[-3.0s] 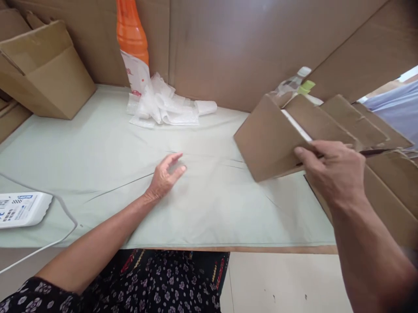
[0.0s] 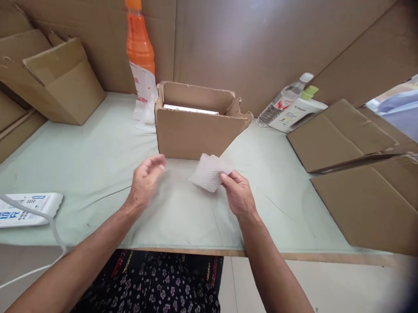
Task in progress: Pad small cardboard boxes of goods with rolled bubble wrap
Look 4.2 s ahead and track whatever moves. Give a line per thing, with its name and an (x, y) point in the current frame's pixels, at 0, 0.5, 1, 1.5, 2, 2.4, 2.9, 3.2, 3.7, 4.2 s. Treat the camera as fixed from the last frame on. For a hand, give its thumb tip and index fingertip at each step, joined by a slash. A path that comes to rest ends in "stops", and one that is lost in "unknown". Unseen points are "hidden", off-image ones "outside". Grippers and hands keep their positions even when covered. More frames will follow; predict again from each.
bubble wrap strip: (209, 173) (195, 188) (188, 203) (193, 214) (185, 210) (185, 198) (184, 195) (185, 201) (183, 203) (179, 199)
left hand: (166, 164)/(163, 155) (181, 188)/(183, 188) (169, 178)/(163, 163) (178, 173)/(190, 165) (154, 240)/(179, 224) (171, 214)/(178, 205) (172, 216)/(177, 201) (171, 214)/(178, 206) (170, 216)/(180, 206) (167, 205)/(169, 191)
right hand: (219, 173)/(214, 167) (217, 186)/(206, 174) (206, 200)/(204, 196) (208, 242)/(227, 218) (199, 240)/(193, 234) (216, 237)/(218, 218) (192, 221)/(183, 215) (194, 219)/(190, 209) (190, 220)/(184, 211) (193, 211)/(187, 202)

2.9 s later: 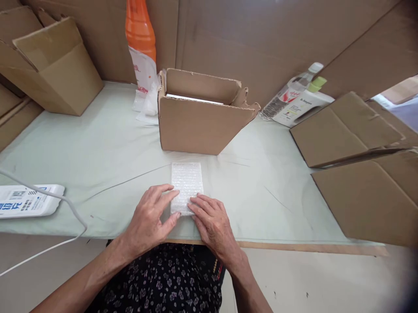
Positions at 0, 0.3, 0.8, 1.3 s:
left hand: (175, 207)/(180, 193) (174, 206)/(181, 198) (174, 207)/(183, 198) (170, 197)/(172, 183)
right hand: (195, 212)/(186, 207) (197, 210)/(193, 201) (193, 211)/(187, 203) (195, 203)/(190, 194)

